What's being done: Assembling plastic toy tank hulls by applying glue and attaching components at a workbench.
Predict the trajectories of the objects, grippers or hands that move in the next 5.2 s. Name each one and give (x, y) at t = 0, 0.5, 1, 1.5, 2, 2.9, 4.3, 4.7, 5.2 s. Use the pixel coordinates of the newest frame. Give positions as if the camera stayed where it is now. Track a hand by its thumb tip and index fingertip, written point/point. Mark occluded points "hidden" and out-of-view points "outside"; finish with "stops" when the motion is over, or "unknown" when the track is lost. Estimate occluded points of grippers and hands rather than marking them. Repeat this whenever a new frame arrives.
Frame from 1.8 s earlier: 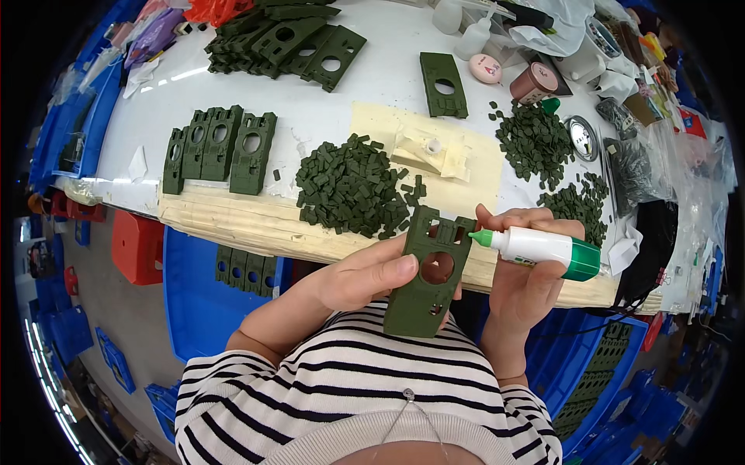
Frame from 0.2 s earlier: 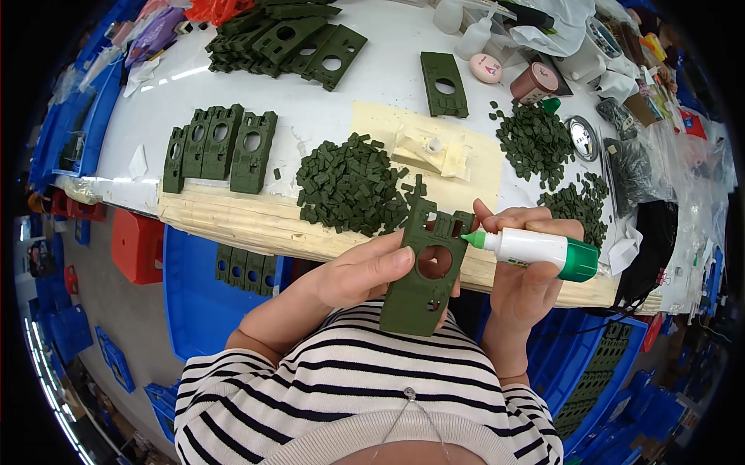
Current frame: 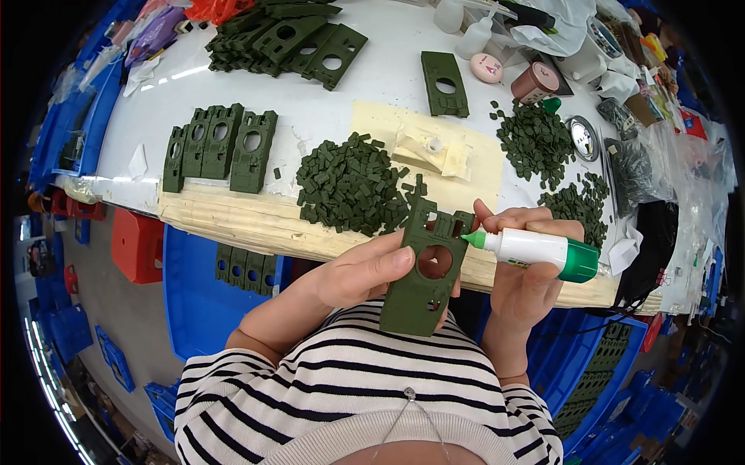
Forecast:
green toy tank hull: hidden (425, 265) (266, 176) (243, 190) (427, 222) (424, 233) (423, 245) (401, 227) (406, 232)
white and green glue bottle: (536, 250) (548, 238) (540, 233) (498, 239) (504, 237) stops
small green hatch piece: hidden hidden hidden hidden hidden (529, 185) (496, 201) (490, 212) (472, 211)
right hand: (553, 274)/(533, 222) (594, 255)/(549, 221) (585, 243)/(548, 217) (480, 246)/(503, 202) (532, 150)/(533, 142) (533, 190)/(527, 171) (501, 209)/(497, 189) (496, 215)/(491, 202) (471, 222)/(471, 215)

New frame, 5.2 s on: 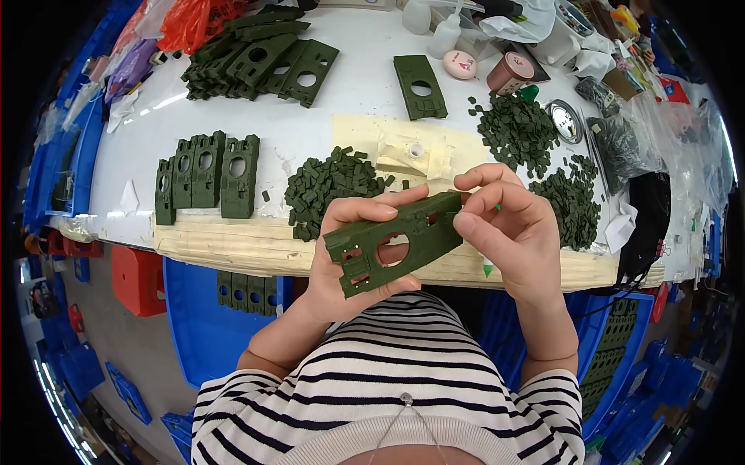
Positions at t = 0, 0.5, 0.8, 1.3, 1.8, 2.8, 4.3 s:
green toy tank hull: (396, 242) (397, 245) (397, 245) (396, 248) (301, 219) (328, 238) (420, 243)
small green hatch piece: (459, 213) (437, 220) (437, 220) (434, 221) hidden hidden hidden
small green rectangular piece: hidden hidden hidden hidden hidden (435, 223) (418, 237)
left hand: (414, 291)/(389, 209) (418, 289)/(393, 212) (420, 289)/(394, 214) (419, 291)/(396, 220) (288, 248)/(290, 155) (292, 251)/(344, 174) (424, 275)/(424, 202)
right hand: (459, 224)/(459, 217) (446, 229)/(445, 221) (446, 229)/(446, 221) (441, 230)/(450, 225) (433, 235)/(440, 231) (442, 227)/(443, 218) (426, 245)/(433, 238)

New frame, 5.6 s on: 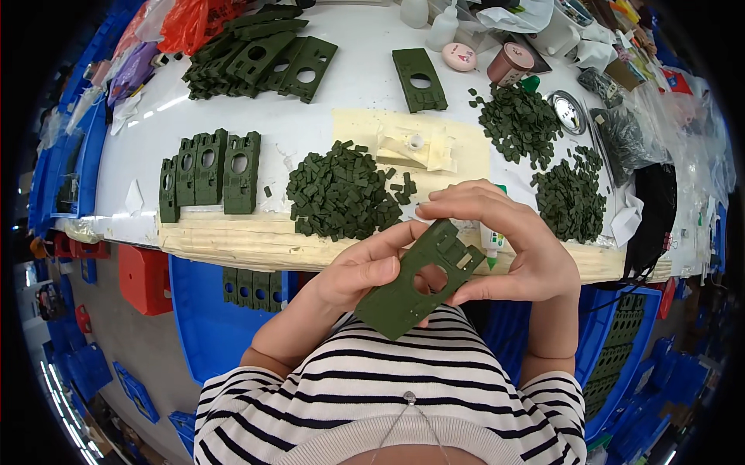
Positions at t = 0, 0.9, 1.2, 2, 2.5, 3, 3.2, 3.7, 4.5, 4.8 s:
green toy tank hull: (419, 280) (388, 220) (397, 207) (396, 194) (381, 192) (377, 194) (376, 194) (378, 195) stops
small green rectangular piece: hidden hidden hidden (475, 238) (429, 241) (420, 242) (419, 241) (419, 241) (422, 245) (425, 245)
left hand: (388, 249)/(441, 232) (395, 256)/(402, 178) (394, 232)/(415, 175) (395, 220)/(388, 150) (384, 225)/(372, 149) (382, 228)/(368, 150) (383, 229)/(368, 151) (384, 229)/(369, 151) (392, 237)/(370, 154) (391, 234)/(371, 152)
right hand: (454, 305)/(434, 203) (550, 197)/(552, 192) (544, 199)/(549, 195) (480, 241)/(480, 229) (443, 250)/(445, 240) (432, 247)/(439, 238) (431, 247)/(437, 238) (431, 247)/(442, 237) (435, 249)/(443, 238) (439, 247)/(443, 236)

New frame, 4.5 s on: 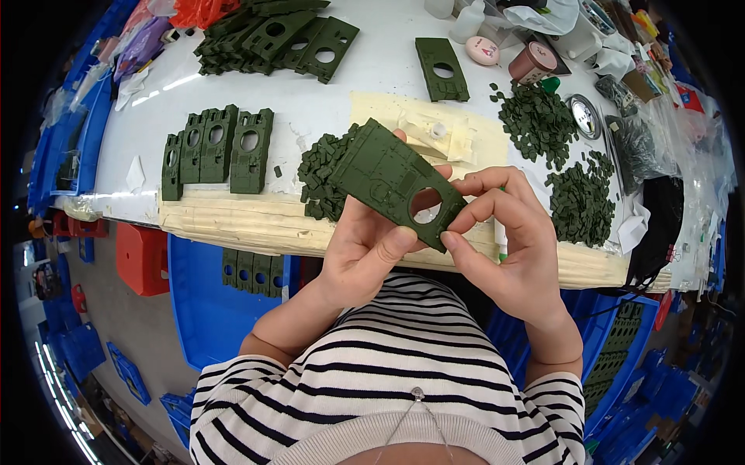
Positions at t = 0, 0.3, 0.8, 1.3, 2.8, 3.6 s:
green toy tank hull: (402, 185) (403, 183) (393, 172) (413, 178) (469, 273) (274, 282)
left hand: (412, 225)/(392, 138) (410, 222)/(393, 136) (392, 203)/(382, 127) (394, 198)/(413, 135) (439, 270)/(478, 265) (274, 311)/(253, 264)
right hand: (453, 241)/(461, 230) (457, 239)/(462, 228) (443, 258)/(443, 224) (455, 266)/(474, 242) (538, 227)/(516, 205) (428, 249)/(423, 212)

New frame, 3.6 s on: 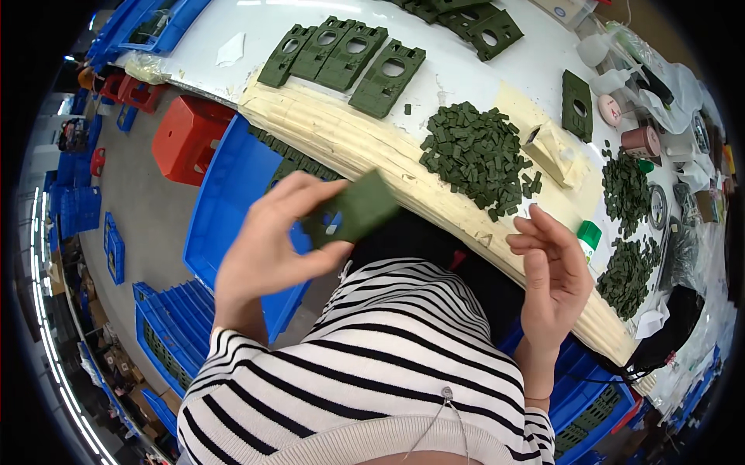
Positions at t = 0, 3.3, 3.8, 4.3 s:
green toy tank hull: (349, 212) hidden hidden (263, 170)

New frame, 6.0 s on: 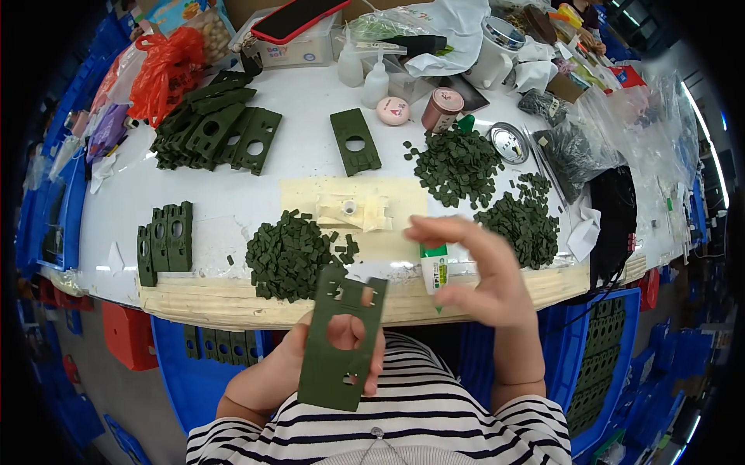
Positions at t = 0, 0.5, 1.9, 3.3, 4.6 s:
green toy tank hull: (342, 342) (322, 308) (356, 284) (352, 290) (345, 299)
small green hatch piece: hidden hidden (409, 260) (379, 261) (369, 273)
left hand: (282, 310)/(379, 310) (286, 333)/(339, 263) (372, 319)/(344, 251) (367, 318)/(343, 266) (360, 322)/(343, 279)
right hand: (434, 285)/(423, 222) (472, 182)/(471, 176) (416, 266)/(414, 254) (385, 270)/(394, 264) (382, 279)/(388, 271)

